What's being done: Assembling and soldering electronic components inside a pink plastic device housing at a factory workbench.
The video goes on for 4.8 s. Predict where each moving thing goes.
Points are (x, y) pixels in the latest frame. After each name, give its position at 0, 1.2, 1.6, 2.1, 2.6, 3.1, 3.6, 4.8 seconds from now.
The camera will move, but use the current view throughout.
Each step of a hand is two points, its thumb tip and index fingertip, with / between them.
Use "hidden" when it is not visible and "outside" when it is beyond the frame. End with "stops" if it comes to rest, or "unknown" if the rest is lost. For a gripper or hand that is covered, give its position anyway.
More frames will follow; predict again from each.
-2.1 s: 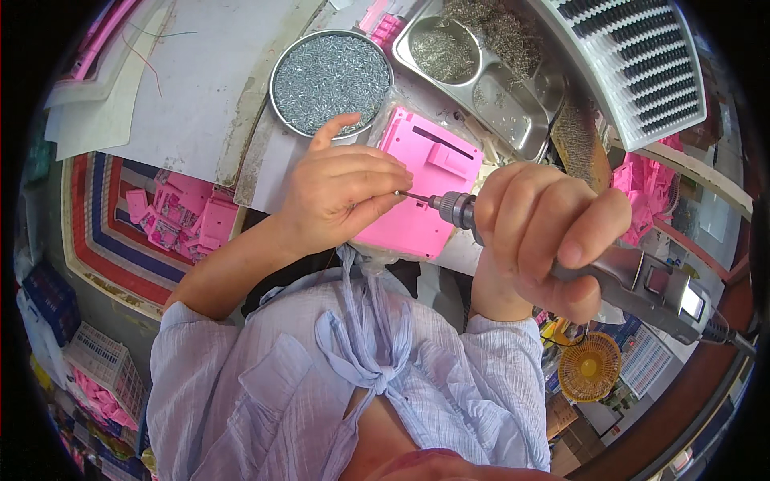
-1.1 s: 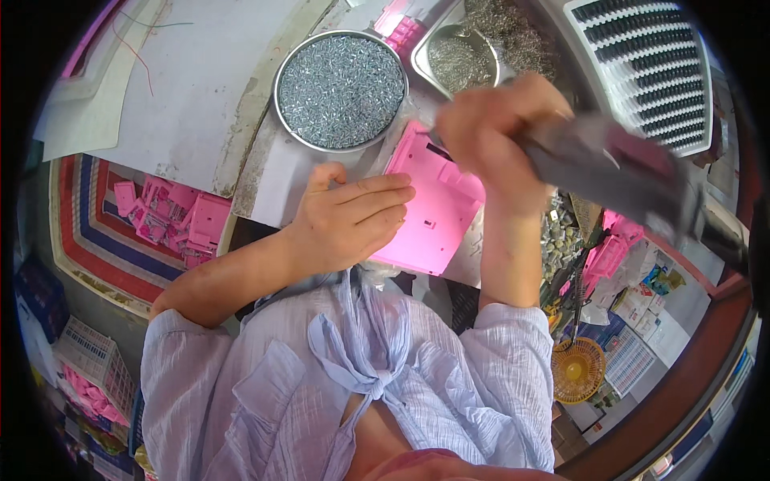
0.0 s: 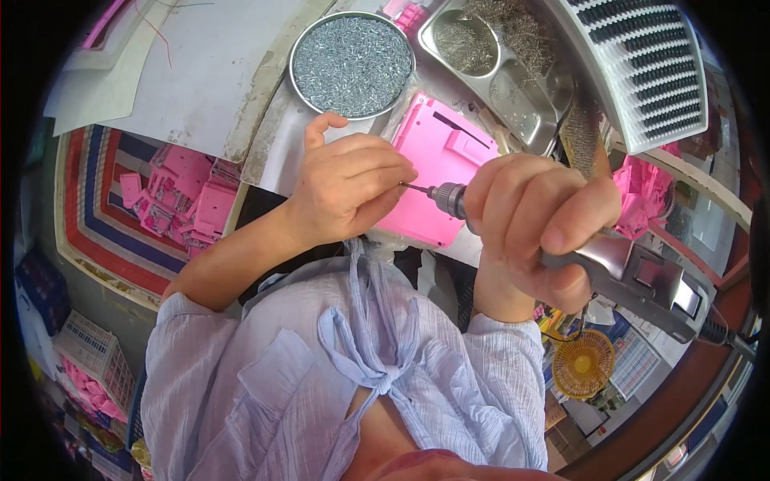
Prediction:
gray electric screwdriver: (590, 256) (484, 299) (481, 332) (333, 368) (582, 121) (551, 67) (570, 79) (616, 329)
left hand: (397, 185)/(408, 178) (378, 207)/(368, 193) (375, 218)/(375, 205) (352, 210)/(394, 197) (402, 202)/(433, 173) (406, 201)/(433, 170) (401, 204)/(429, 174) (409, 207)/(437, 180)
right hand: (571, 308)/(563, 244) (485, 317)/(493, 264) (479, 341)/(489, 286) (373, 305)/(392, 285) (536, 117)/(514, 91) (496, 110)/(505, 98) (513, 105)/(502, 76) (531, 274)/(533, 252)

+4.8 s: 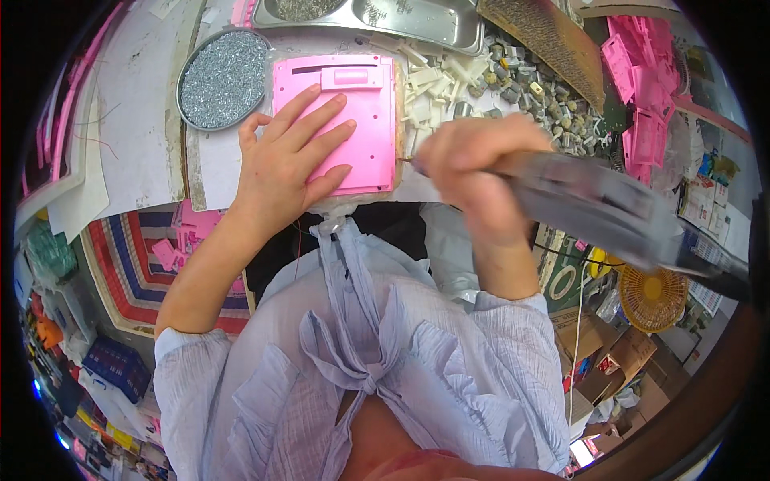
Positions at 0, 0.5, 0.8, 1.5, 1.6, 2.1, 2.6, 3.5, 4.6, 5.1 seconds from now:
gray electric screwdriver: (559, 195) (654, 182) (625, 106) outside stops
closed pink plastic housing: (334, 124) (253, 121) (193, 270) hidden hidden hidden hidden hidden hidden hidden
open pink housing with circuit board: hidden hidden hidden hidden hidden (275, 46) (342, 126) (335, 127) stops
left hand: (338, 166)/(348, 126) (199, 139)/(181, 122) (192, 278)/(194, 287) unknown
right hand: (449, 174)/(450, 145) (666, 187)/(656, 150) (598, 92)/(578, 69) (589, 92)/(638, 71) (576, 111)/(620, 85) (299, 96)/(280, 71) (381, 104)/(411, 122) (425, 159)/(404, 137) (403, 203)/(385, 179) (336, 215)/(331, 168)

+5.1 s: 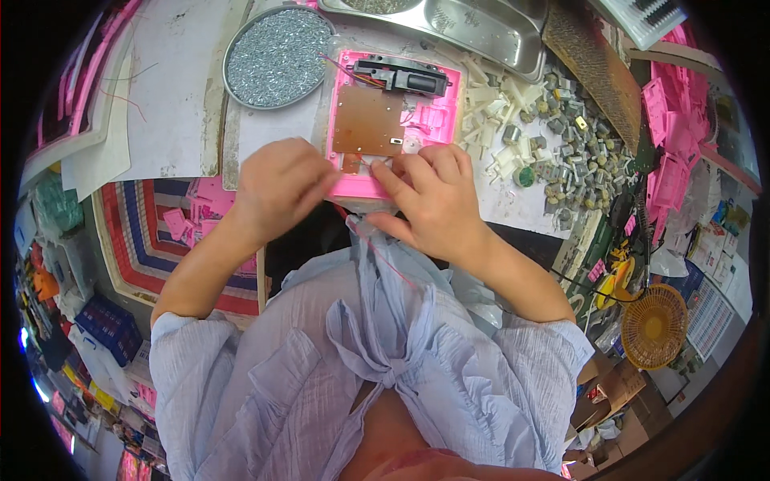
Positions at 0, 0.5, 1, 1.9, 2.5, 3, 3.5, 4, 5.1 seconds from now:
small round black component: hidden hidden hidden (422, 168) (406, 174) stops
white plastic piece with stem: hidden hidden hidden hidden hidden hidden (542, 135) (555, 82) (509, 64)
left hand: (335, 187)/(331, 177) (318, 228)/(329, 209) (331, 207)/(331, 193) (332, 200)/(333, 188) (329, 198)/(353, 180) (366, 144)/(406, 116) (439, 10)/(437, 6) (456, 10)/(457, 9) (515, 13)/(459, 38)
right hand: (378, 217)/(382, 170) (342, 206)/(347, 189) outside (442, 171)/(445, 161) (416, 181)/(420, 172) (499, 119)/(504, 109) (539, 143)/(545, 134) (541, 77)/(534, 68) (493, 57)/(505, 56)

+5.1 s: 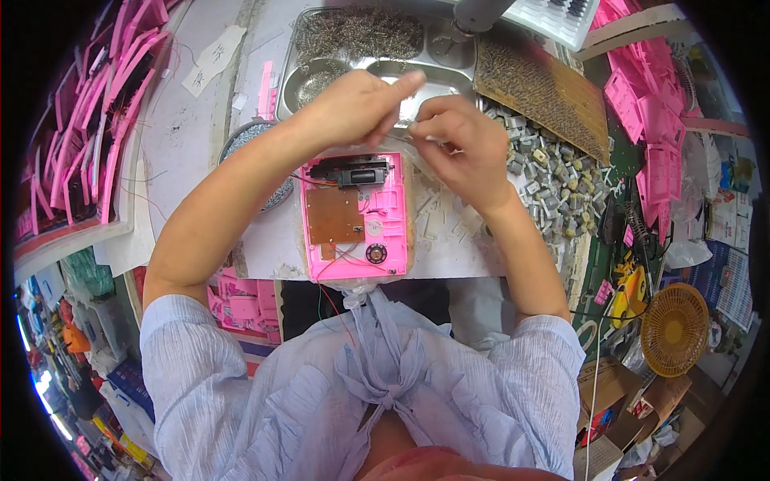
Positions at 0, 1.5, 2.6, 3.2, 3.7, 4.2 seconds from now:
white plastic piece with stem: (431, 136) hidden (444, 277) (450, 236) (427, 236) (382, 230)
left hand: (422, 83)/(383, 126) (364, 249)/(374, 268) (380, 229)/(377, 221) (379, 226)/(383, 216) (374, 214)/(369, 207) (361, 215)/(358, 213)
right hand: (418, 133)/(423, 130) (398, 275)/(375, 231) (449, 287)/(449, 266) (453, 256)/(458, 230) (439, 252)/(439, 231) (406, 241)/(398, 226)

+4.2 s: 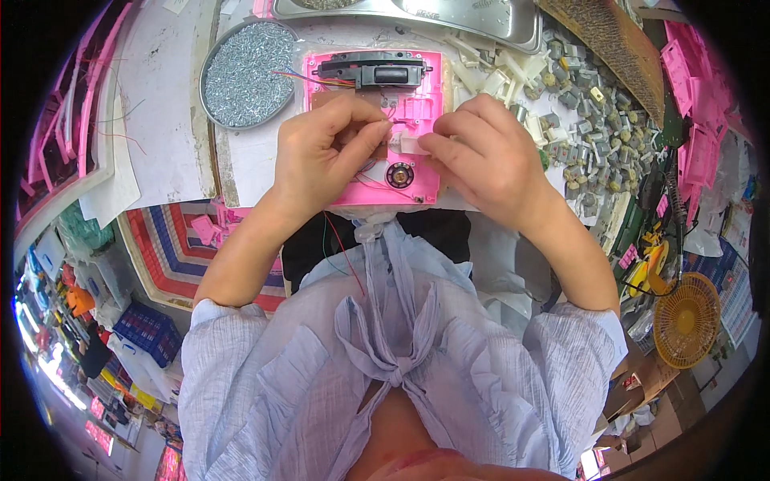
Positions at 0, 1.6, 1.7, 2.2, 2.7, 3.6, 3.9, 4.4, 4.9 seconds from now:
small silver motor: hidden hidden hidden (547, 196) (556, 185) (554, 157) (494, 186) (461, 179) (441, 200)
left hand: (385, 125)/(381, 122) (525, 167)/(502, 154) (528, 188)/(508, 170) (571, 32)/(564, 20) (568, 20)/(555, 14) (512, 160)/(521, 158) (451, 199)/(463, 178) (435, 201)/(443, 166) (413, 209)/(417, 195)
right hand: (441, 163)/(434, 143) (536, 180)/(543, 170) (534, 203)/(541, 193) (545, 216)/(561, 182) (552, 201)/(569, 167) (550, 179)/(558, 147) (490, 211)/(494, 160) (452, 202)/(459, 156) (439, 214)/(447, 201)

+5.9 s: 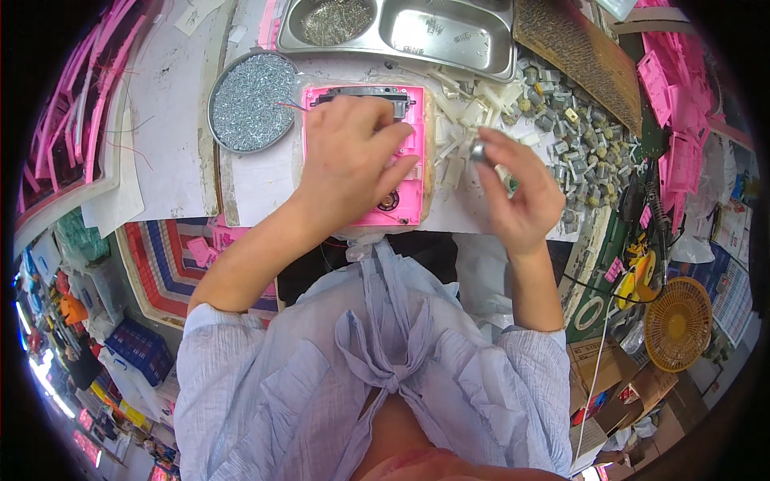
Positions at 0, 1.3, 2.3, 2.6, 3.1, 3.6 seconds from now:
small silver motor: (480, 152) (402, 137) stops
left hand: (405, 161)/(403, 135) (338, 159)/(332, 152) (305, 135)/(294, 123) (382, 145)/(397, 128) (387, 145)/(389, 140) (380, 138)/(384, 130)
right hand: (471, 166)/(482, 144) (401, 137)/(400, 119) (382, 142)/(376, 129) (407, 150)/(409, 138) (484, 167)/(495, 151) (663, 257)/(661, 243)

